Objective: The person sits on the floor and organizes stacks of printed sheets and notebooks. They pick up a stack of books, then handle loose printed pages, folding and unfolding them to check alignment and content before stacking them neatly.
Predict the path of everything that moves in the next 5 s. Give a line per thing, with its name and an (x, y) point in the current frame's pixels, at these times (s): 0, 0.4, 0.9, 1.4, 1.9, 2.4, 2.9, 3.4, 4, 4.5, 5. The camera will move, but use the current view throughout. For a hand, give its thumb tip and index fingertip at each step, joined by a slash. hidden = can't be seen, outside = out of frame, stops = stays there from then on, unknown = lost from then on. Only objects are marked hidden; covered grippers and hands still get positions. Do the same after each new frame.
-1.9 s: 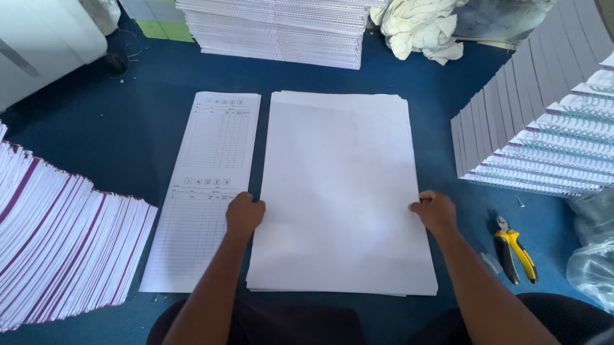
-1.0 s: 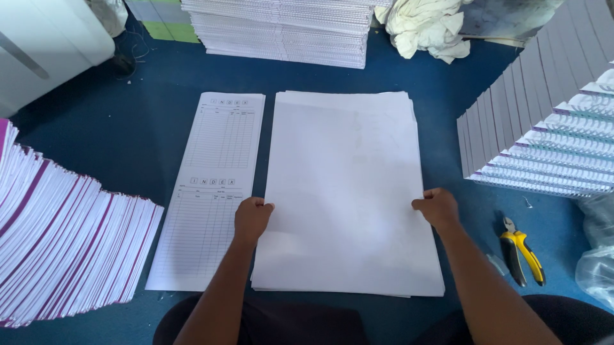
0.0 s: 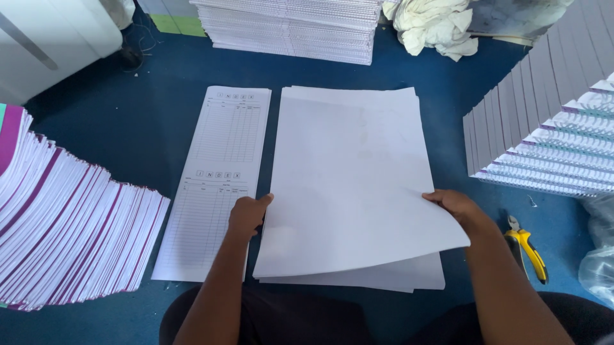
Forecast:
printed sheet set with index and music pages: (350, 182) (351, 181) (351, 185) (351, 185) (351, 184) (354, 185) (366, 184) (359, 185) (364, 182) (357, 176) (356, 177)
left hand: (272, 197)/(264, 213) (274, 207)/(260, 222) (271, 204)/(270, 208) (273, 206)/(269, 199) (270, 206)/(272, 201) (275, 205)/(274, 205) (285, 200)/(283, 201) (299, 200)/(297, 202) (304, 205)/(309, 203) (331, 181)/(319, 198) (326, 187)/(319, 187)
right hand: (424, 194)/(423, 203) (422, 194)/(420, 205) (422, 196)/(419, 201) (428, 191)/(432, 185) (424, 191)/(427, 175) (430, 188)/(434, 187) (441, 183)/(445, 188) (409, 173)/(411, 180) (353, 183)/(359, 189) (326, 185)/(335, 199) (321, 191)/(329, 195)

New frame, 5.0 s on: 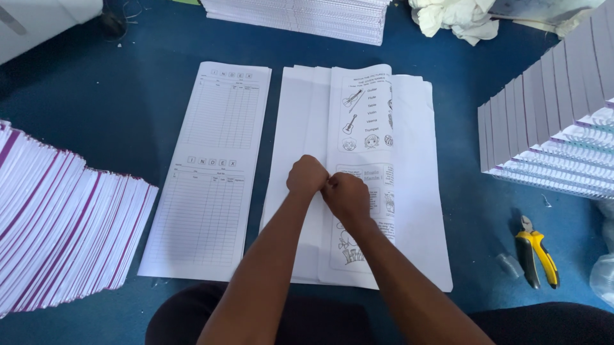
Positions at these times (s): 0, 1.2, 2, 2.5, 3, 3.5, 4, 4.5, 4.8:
printed sheet set with index and music pages: (359, 167) (346, 168) stops
left hand: (328, 177)/(319, 176) (305, 173)/(301, 173) (301, 173)/(299, 172) (305, 173)/(299, 174) (297, 171)/(295, 174) (302, 174)/(295, 165) (321, 183)/(314, 165) (328, 197)/(337, 145) (327, 197)/(339, 150)
right hand: (322, 182)/(330, 186) (371, 171)/(373, 162) (368, 171)/(380, 151) (362, 176)/(378, 154) (368, 169)/(379, 150) (366, 173)/(379, 153) (358, 177)/(379, 154) (358, 177)/(378, 154) (366, 164)/(376, 158)

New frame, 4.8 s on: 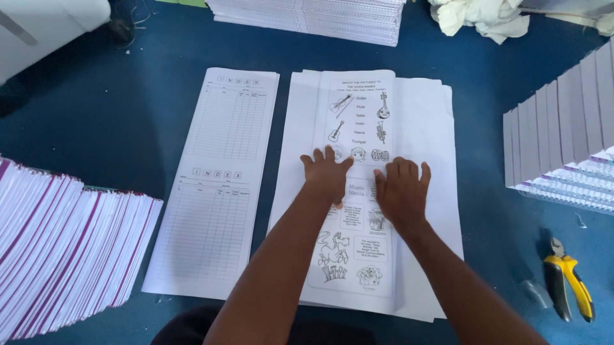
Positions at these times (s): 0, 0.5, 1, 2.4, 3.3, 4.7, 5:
left hand: (337, 207)/(350, 157) (338, 209)/(351, 159) (339, 214)/(351, 161) (341, 220)/(351, 168) (340, 214)/(351, 164) unknown
right hand: (378, 173)/(389, 167) (385, 151)/(391, 153) (390, 126)/(396, 129) (400, 88)/(406, 84) (391, 112)/(397, 117) (388, 177)/(391, 184) (386, 187)/(390, 195)

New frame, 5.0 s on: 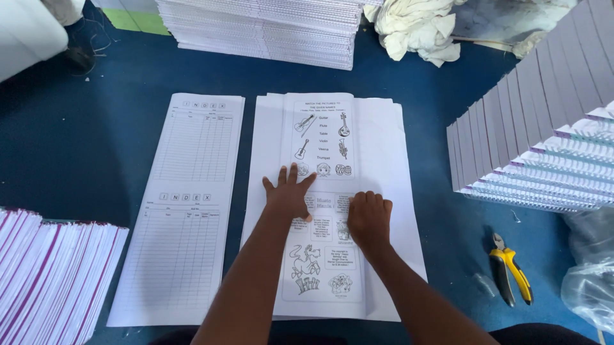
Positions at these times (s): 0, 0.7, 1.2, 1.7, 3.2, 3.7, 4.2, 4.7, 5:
printed sheet set with index and music pages: (322, 190) (322, 189) (320, 189) (321, 192) (308, 188) (298, 184) (225, 181) (184, 191) (181, 192)
left hand: (308, 224)/(313, 174) (308, 218)/(303, 174) (308, 213)/(296, 181) (302, 214)/(299, 204) (340, 206)/(335, 198) (299, 173)/(296, 170) (206, 162)/(206, 158) (144, 182)/(139, 176) (141, 188)/(121, 183)
right hand: (352, 199)/(356, 206) (353, 232)/(356, 240) (353, 257)/(358, 262) (352, 256)/(358, 259) (381, 222)/(347, 243) (372, 223)/(346, 238) (368, 225)/(350, 240) (370, 228)/(353, 241) (366, 231)/(353, 241)

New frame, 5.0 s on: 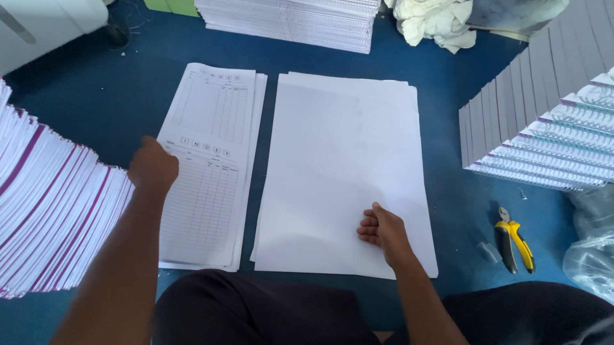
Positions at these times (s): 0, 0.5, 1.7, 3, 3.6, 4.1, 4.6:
left hand: (169, 155)/(151, 149) (190, 168)/(174, 149) (272, 187)/(266, 187) (267, 194)/(264, 185) (266, 195)/(265, 186) (268, 195)/(267, 187) (271, 193)/(268, 189)
right hand: (376, 204)/(364, 215) (375, 208)/(367, 214) (405, 202)/(423, 194) (394, 175)/(420, 163) (398, 174)/(413, 174) (404, 164)/(412, 171) (411, 166)/(415, 171)

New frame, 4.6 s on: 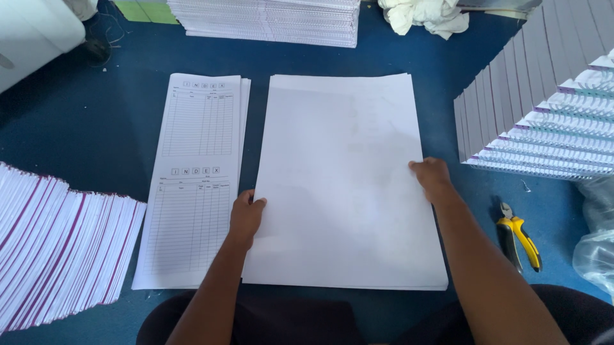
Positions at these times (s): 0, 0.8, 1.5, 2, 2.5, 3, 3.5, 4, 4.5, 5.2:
stack of large white sheets: (342, 178) (340, 176) (340, 177) (341, 178) (343, 181) (345, 177) (365, 61) (375, 44) (376, 44) (373, 70)
left hand: (264, 200)/(262, 196) (266, 200)/(266, 195) (269, 201)/(266, 195) (271, 191)/(255, 181) (274, 153)/(270, 158) (275, 151)/(274, 159) (264, 94)/(274, 98) (273, 110)/(279, 112) (270, 116)/(273, 111) (265, 125)/(272, 139)
right hand: (409, 162)/(413, 166) (411, 168)/(428, 184) (411, 177)/(412, 183) (407, 171)/(416, 171) (405, 162)/(412, 159) (404, 147)/(408, 149) (457, 76)/(450, 69) (466, 85)/(461, 84) (468, 87)/(467, 81) (469, 98)/(461, 101)

